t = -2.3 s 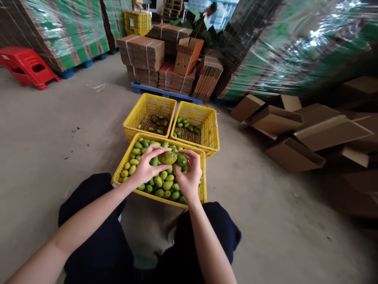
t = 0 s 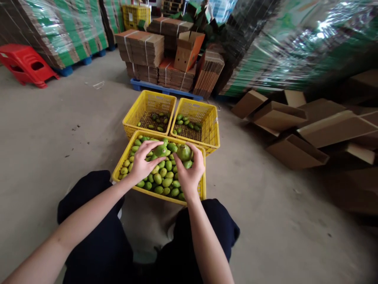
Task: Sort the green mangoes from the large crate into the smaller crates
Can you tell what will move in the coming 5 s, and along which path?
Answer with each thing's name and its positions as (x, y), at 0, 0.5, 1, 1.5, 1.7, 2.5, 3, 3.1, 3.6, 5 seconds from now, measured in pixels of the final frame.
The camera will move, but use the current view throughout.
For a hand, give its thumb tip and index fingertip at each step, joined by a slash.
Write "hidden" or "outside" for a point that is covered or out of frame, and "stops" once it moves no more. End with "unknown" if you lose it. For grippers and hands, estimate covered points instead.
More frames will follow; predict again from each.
bright green mango: (160, 149) (158, 149) (157, 155) (150, 154) (151, 154) (148, 156) (152, 154) (152, 155) (150, 160) (153, 167)
olive green mango: (184, 152) (178, 156) (171, 159) (171, 159) (171, 161) (176, 162) (180, 163) (178, 164) (178, 172) (179, 172)
left hand: (166, 157)/(163, 143) (163, 153)/(163, 147) (159, 152)/(162, 149) (153, 143)/(156, 146) (151, 143)/(160, 148) (150, 143)/(154, 147) (151, 146)/(157, 147) (152, 147)/(156, 147) (157, 146)/(158, 158) (159, 152)/(160, 167)
right hand: (177, 153)/(184, 144) (170, 157)/(175, 150) (172, 151)/(170, 152) (172, 150)/(171, 151) (175, 147)/(170, 151) (183, 146)/(175, 152) (182, 148)/(177, 154) (176, 152)/(176, 156) (181, 164)/(169, 169) (183, 158)/(173, 165)

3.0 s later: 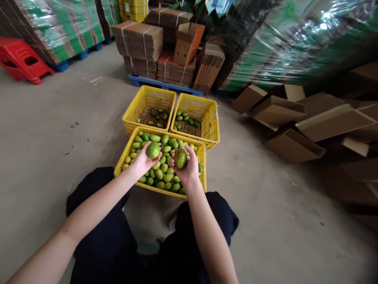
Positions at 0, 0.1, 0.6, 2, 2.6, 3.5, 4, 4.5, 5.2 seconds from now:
bright green mango: (153, 150) (153, 151) (152, 156) (155, 162) (156, 155) (162, 150) (161, 151) (163, 150) (157, 151)
olive green mango: (181, 158) (179, 159) (180, 167) (180, 167) (180, 156) (175, 153) (174, 154) (175, 155) (182, 157)
left hand: (152, 142)/(158, 143) (152, 143)/(157, 143) (158, 141)/(160, 154) (161, 147)/(162, 162) (155, 149)/(161, 148) (168, 157)/(163, 145) (162, 157)/(163, 147) (164, 158)/(163, 145) (157, 142)/(165, 142)
right hand: (183, 144)/(178, 150) (177, 148)/(177, 152) (183, 159)/(170, 164) (184, 153)/(175, 160) (184, 152)/(181, 150) (177, 158)/(174, 145) (176, 159)/(172, 145) (177, 161)/(170, 146) (184, 147)/(182, 147)

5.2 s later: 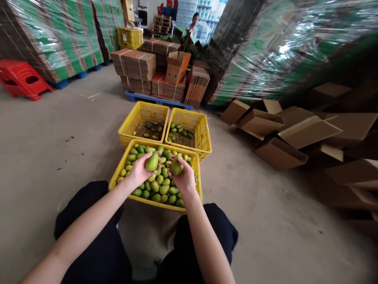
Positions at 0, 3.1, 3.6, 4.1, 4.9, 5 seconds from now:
olive green mango: (176, 166) (199, 132) hidden hidden hidden hidden
large green mango: hidden hidden (187, 185) (182, 185) (201, 193) (197, 196)
left hand: (152, 153)/(159, 153) (126, 182)/(124, 182) (133, 187)/(139, 177) unknown
right hand: (177, 158)/(175, 157) (198, 148)/(196, 150) (185, 189)/(184, 185) (178, 182)/(179, 178) (198, 186)/(196, 178) (193, 184)/(191, 182)

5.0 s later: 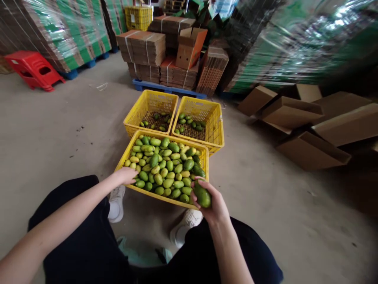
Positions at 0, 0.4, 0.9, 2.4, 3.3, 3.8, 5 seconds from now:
large green mango: (202, 195) (214, 193) (193, 188) (178, 160) (172, 158) (176, 162) (175, 167)
small yellow-green mango: hidden (160, 161) (171, 157) (155, 147) (156, 152) (157, 144) (149, 154)
left hand: (135, 181)/(139, 177) (158, 167)/(162, 170) (169, 158)/(178, 159) (154, 143)/(156, 148) (159, 159)/(157, 149) (154, 142)/(159, 141) (154, 145)/(154, 150)
right hand: (198, 181)/(196, 179) (211, 178)/(208, 177) (192, 173)/(191, 173) (183, 150)/(178, 154) (166, 161)/(174, 154) (180, 157)/(178, 155) (173, 155)/(174, 157)

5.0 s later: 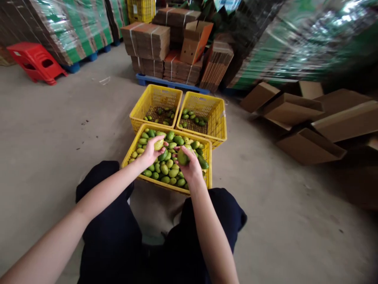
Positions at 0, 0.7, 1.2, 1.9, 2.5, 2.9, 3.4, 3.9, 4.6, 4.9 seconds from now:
large green mango: (184, 156) (185, 155) (182, 159) (184, 157) (185, 150) (186, 147) (192, 156) (188, 152) (188, 159) (188, 159)
small yellow-green mango: (158, 144) (161, 146) (157, 146) (169, 146) (171, 145) (172, 143) (168, 147) (170, 144) (163, 146) (161, 148)
left hand: (163, 136)/(162, 141) (163, 134)/(163, 139) (159, 137)/(162, 139) (168, 139)/(174, 139) (176, 152)/(175, 140) (175, 147)/(172, 137) (171, 141)/(173, 144) (169, 141)/(171, 141) (163, 139)/(168, 141) (161, 141)/(165, 141)
right hand: (181, 145)/(181, 147) (188, 144)/(183, 148) (178, 147)/(180, 149) (188, 144)/(179, 150) (178, 154)/(184, 144) (180, 148)/(189, 147) (193, 144)/(196, 148) (197, 143)/(194, 144) (192, 147)/(187, 151) (191, 146)/(187, 150)

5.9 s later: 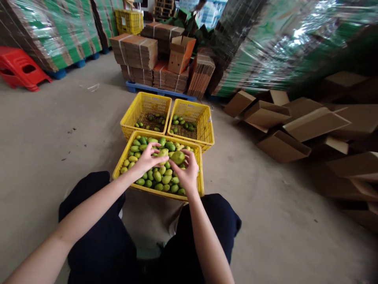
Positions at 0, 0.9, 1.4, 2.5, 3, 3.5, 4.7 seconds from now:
large green mango: (178, 158) (179, 158) (181, 153) (190, 165) (158, 207) (184, 120) hidden
small yellow-green mango: (163, 154) (153, 149) (163, 147) (147, 119) hidden hidden hidden
large dark green mango: hidden hidden hidden (155, 162) (155, 162) (155, 162) (147, 141)
left hand: (167, 157)/(161, 149) (155, 139)/(158, 141) (159, 138)/(163, 136) (134, 130)/(138, 136) unknown
right hand: (170, 161)/(180, 152) (183, 149)/(178, 147) (192, 147)/(189, 143) (195, 160)/(192, 157) (154, 190)/(152, 188) (174, 163)/(173, 162) (167, 179)/(167, 174)

